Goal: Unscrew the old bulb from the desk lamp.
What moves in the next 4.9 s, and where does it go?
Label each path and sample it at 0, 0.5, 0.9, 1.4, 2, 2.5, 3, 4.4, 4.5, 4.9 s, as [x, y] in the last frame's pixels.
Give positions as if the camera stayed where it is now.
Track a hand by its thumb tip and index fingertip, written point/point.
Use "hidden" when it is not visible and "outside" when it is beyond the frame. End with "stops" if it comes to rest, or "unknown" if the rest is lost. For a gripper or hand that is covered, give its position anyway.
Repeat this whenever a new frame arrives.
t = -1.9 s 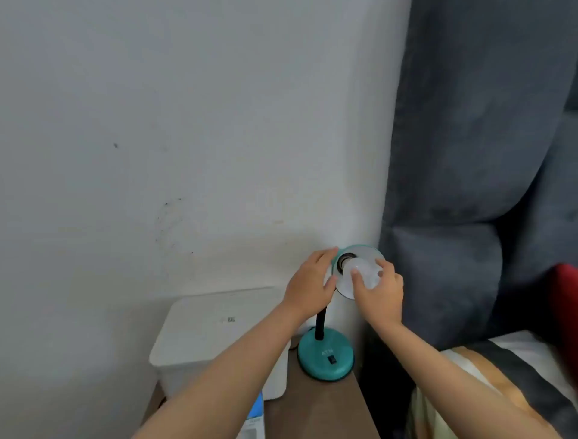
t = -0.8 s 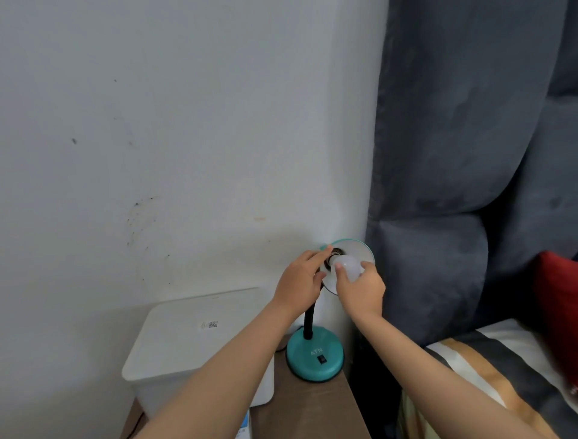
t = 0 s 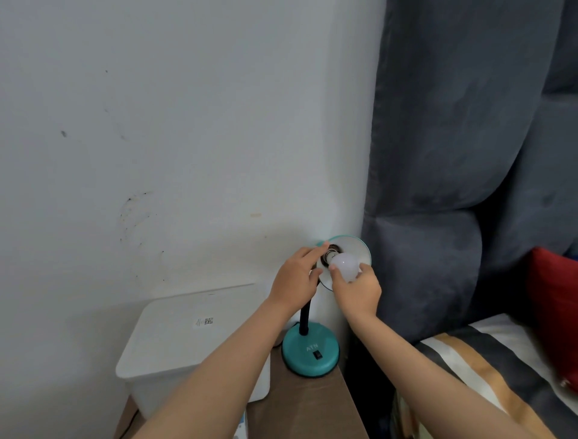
right hand: [331, 266]/[359, 262] [337, 281]/[349, 255] [332, 275]/[350, 255] [332, 266]/[361, 258] [337, 276]/[351, 253] [333, 277]/[350, 257] [336, 279]/[351, 253] [339, 258]/[351, 253] [343, 261]/[350, 256] [338, 264]/[358, 256]

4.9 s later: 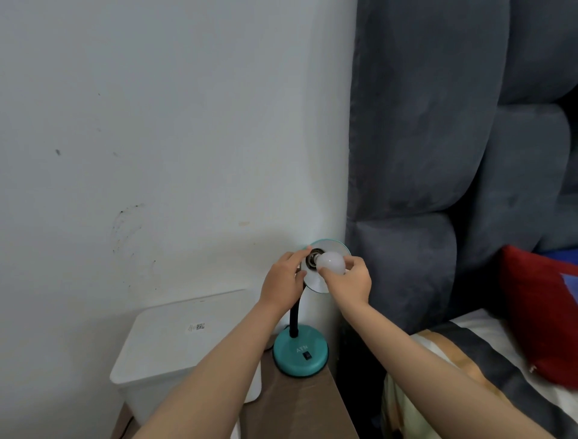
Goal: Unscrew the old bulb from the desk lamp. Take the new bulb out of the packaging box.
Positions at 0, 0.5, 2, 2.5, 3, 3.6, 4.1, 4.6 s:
white light bulb: [330, 263] [312, 341] [273, 427] stops
white light bulb: hidden hidden hidden hidden [203, 437] [203, 430] [212, 405] outside
blue and white bulb packaging box: [236, 432] [236, 432] [215, 426] [213, 432] outside stops
left hand: [303, 272]/[311, 246] [258, 347]/[253, 323] [215, 435]/[195, 411] [204, 428]/[188, 413] outside/[192, 396] outside/[188, 398] outside/[185, 398] outside/[185, 403]
right hand: [321, 267]/[340, 258] [297, 353]/[321, 334] [236, 418]/[234, 406] [233, 418]/[231, 405] [226, 417]/[227, 388] outside/[209, 401] [212, 395]/[224, 367] [221, 407]/[235, 380]

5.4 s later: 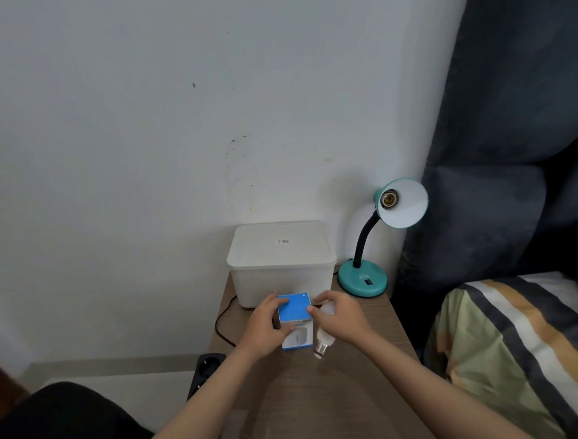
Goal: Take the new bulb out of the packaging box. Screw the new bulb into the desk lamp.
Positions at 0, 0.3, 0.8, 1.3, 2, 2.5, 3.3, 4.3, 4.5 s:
white light bulb: [326, 326] [363, 291] [427, 208] [405, 203] stops
blue and white bulb packaging box: [295, 320] [284, 292] stops
left hand: [294, 326]/[287, 297] [308, 295]/[301, 268] [386, 215]/[381, 194] [383, 211]/[388, 185] stops
right hand: [309, 306]/[313, 300] [360, 291]/[361, 271] [414, 219]/[430, 198] [397, 214]/[407, 193] [396, 204]/[413, 192] [400, 201]/[418, 196] [399, 203]/[416, 191] [399, 201]/[415, 194] [396, 207]/[412, 195]

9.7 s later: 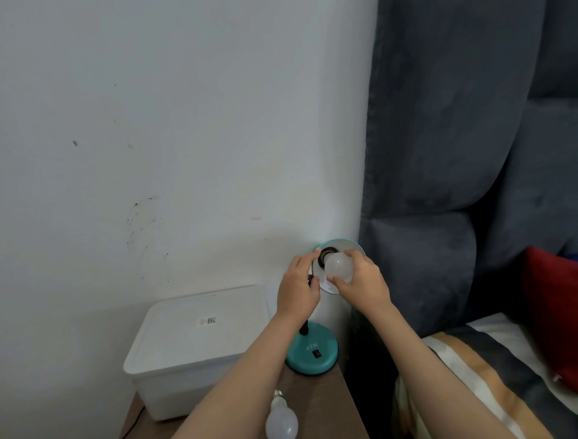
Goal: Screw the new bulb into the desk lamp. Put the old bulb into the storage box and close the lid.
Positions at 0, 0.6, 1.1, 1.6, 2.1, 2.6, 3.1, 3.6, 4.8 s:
white light bulb: [282, 420] [282, 420] [282, 420] [282, 420] [282, 420] [282, 420] [282, 420] [282, 419] [221, 313]
white storage box lid: [201, 326] [201, 326] [206, 325] [207, 308] outside outside outside stops
left hand: [316, 277]/[321, 249] [225, 328]/[200, 302] [181, 367]/[150, 341] [169, 369]/[123, 331] outside outside outside [181, 370]/[124, 357] [184, 353]/[126, 347]
right hand: [330, 276]/[346, 252] [256, 333]/[275, 301] [218, 365]/[247, 321] [211, 359]/[244, 301] outside outside outside [271, 431]/[289, 404] [225, 316]/[237, 294]

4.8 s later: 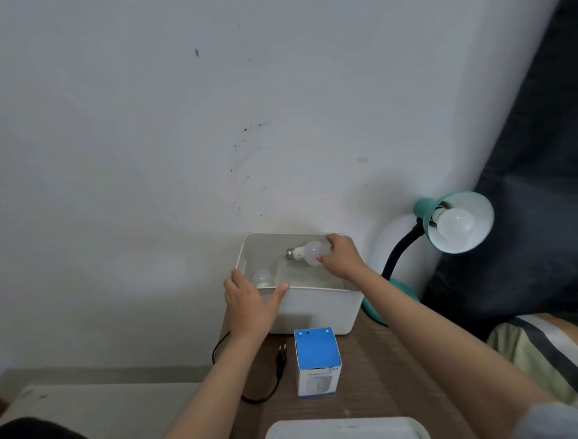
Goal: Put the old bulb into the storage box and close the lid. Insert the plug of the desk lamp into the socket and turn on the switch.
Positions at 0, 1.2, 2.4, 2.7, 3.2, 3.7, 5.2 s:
white light bulb: [312, 253] [324, 277] hidden hidden hidden hidden hidden
white storage box lid: [348, 429] outside [301, 257] [299, 261] [299, 262] [299, 264] [303, 266]
left hand: [286, 282]/[232, 268] outside [276, 265]/[259, 262] [274, 265]/[259, 265] [283, 260]/[261, 235] [283, 260]/[262, 237] outside
right hand: [317, 257]/[326, 237] outside [337, 266]/[350, 250] [332, 267]/[344, 251] [321, 255]/[336, 236] [321, 256]/[335, 240] [279, 405]/[272, 386]

